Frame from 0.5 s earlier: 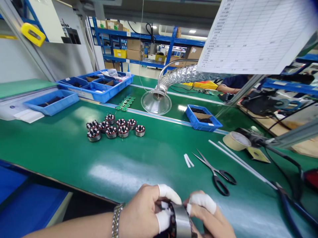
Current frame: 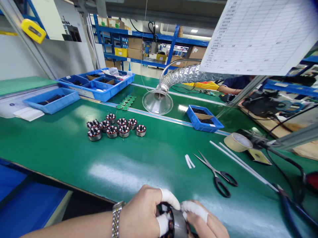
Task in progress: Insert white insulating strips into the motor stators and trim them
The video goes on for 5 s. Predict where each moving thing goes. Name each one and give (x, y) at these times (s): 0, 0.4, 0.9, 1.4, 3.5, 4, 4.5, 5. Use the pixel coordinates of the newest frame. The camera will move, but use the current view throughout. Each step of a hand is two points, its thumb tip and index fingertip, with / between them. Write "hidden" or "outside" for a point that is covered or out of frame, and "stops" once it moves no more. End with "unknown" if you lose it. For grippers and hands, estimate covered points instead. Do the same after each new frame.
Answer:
motor stator: (174, 223) (173, 222) (158, 181) (153, 178) (176, 221) (174, 222) (171, 220) (149, 178)
short white insulating strip: (191, 161) (191, 161) (191, 161) (198, 158) hidden hidden hidden hidden
left hand: (169, 220)/(182, 215) (170, 218)/(179, 216) (161, 182)/(162, 170) (158, 179)/(157, 169) (172, 219)/(176, 203) (169, 220)/(176, 211) (166, 213)/(173, 206) (153, 179)/(154, 168)

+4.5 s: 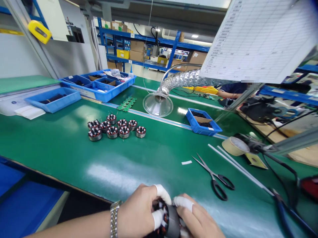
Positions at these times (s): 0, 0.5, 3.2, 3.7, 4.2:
motor stator: (169, 221) (149, 179) (170, 226) (153, 180) (153, 182)
long white insulating strip: (235, 165) (235, 165) (235, 165) (238, 163) (227, 179)
left hand: (165, 214)/(172, 207) (153, 180)/(153, 169) (172, 232)/(177, 225) (159, 183)/(157, 168) (159, 183)/(158, 169)
right hand: (182, 219)/(175, 211) (193, 169)/(190, 171) (187, 222)/(178, 222) (217, 154)/(218, 149) (212, 169)/(206, 168)

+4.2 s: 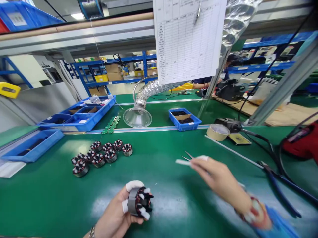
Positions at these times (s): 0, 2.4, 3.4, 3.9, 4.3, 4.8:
motor stator: (139, 202) outside (141, 197) (143, 204) (142, 201) (141, 198)
black-handled scissors: (195, 161) (195, 161) (192, 218) (198, 198) (201, 186) (205, 174)
long white insulating strip: (209, 171) hidden (163, 168) (165, 173) (164, 172) (175, 176)
left hand: (144, 201)/(144, 186) (153, 233)/(154, 215) (143, 195)/(136, 186) (145, 201)/(139, 192) (144, 196)/(138, 188) (146, 197)/(145, 186)

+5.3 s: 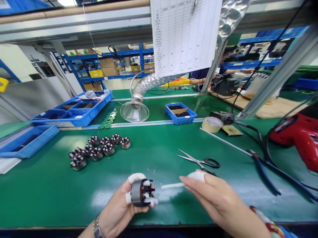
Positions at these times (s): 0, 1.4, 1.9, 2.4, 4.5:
motor stator: (142, 193) (162, 217) (159, 220) (148, 201) (146, 191)
black-handled scissors: (200, 163) (200, 163) (200, 163) (200, 163) (194, 202)
long white insulating strip: (185, 184) hidden hidden (185, 184) (161, 166)
left hand: (147, 191)/(145, 178) (156, 215)/(155, 199) (155, 220)/(154, 201) (149, 200)/(149, 185) (151, 210)/(151, 181)

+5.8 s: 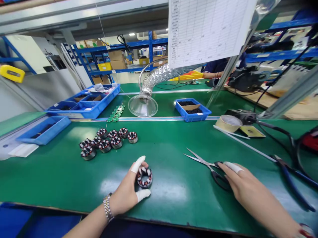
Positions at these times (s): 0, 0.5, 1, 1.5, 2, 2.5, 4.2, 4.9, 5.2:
motor stator: (145, 177) (151, 181) (152, 182) (152, 181) (152, 182) (151, 180) (157, 182) (162, 182) (163, 183)
black-handled scissors: (210, 165) (207, 169) (178, 182) (183, 190) (177, 193) (184, 193) (193, 210) (189, 198) (202, 194)
left hand: (147, 191)/(143, 158) (152, 194)/(150, 165) (146, 181)/(148, 182) (140, 170)/(142, 171) (146, 178)/(154, 175) (144, 172)/(145, 176) (153, 168)/(152, 171) (160, 176)/(165, 178) (150, 161)/(152, 165)
right hand: (225, 176)/(217, 164) (220, 179)/(210, 169) (191, 184)/(181, 178) (197, 201)/(188, 192) (194, 204)/(188, 201) (202, 206)/(193, 201) (223, 230)/(203, 212) (208, 212)/(195, 199) (219, 203)/(206, 189)

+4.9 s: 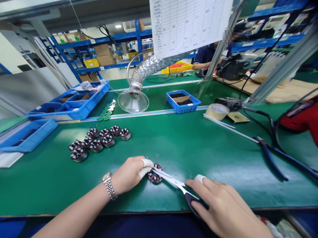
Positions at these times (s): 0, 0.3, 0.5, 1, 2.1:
black-handled scissors: (181, 185) (193, 180) (202, 149) (205, 144) (205, 144)
left hand: (153, 169)/(158, 169) (143, 155)/(145, 159) (135, 152)/(137, 147) (165, 152)/(169, 145) (150, 184)/(152, 165)
right hand: (199, 196)/(187, 185) (208, 186)/(196, 175) (212, 157)/(208, 154) (162, 157)/(158, 155) (267, 199)/(251, 192)

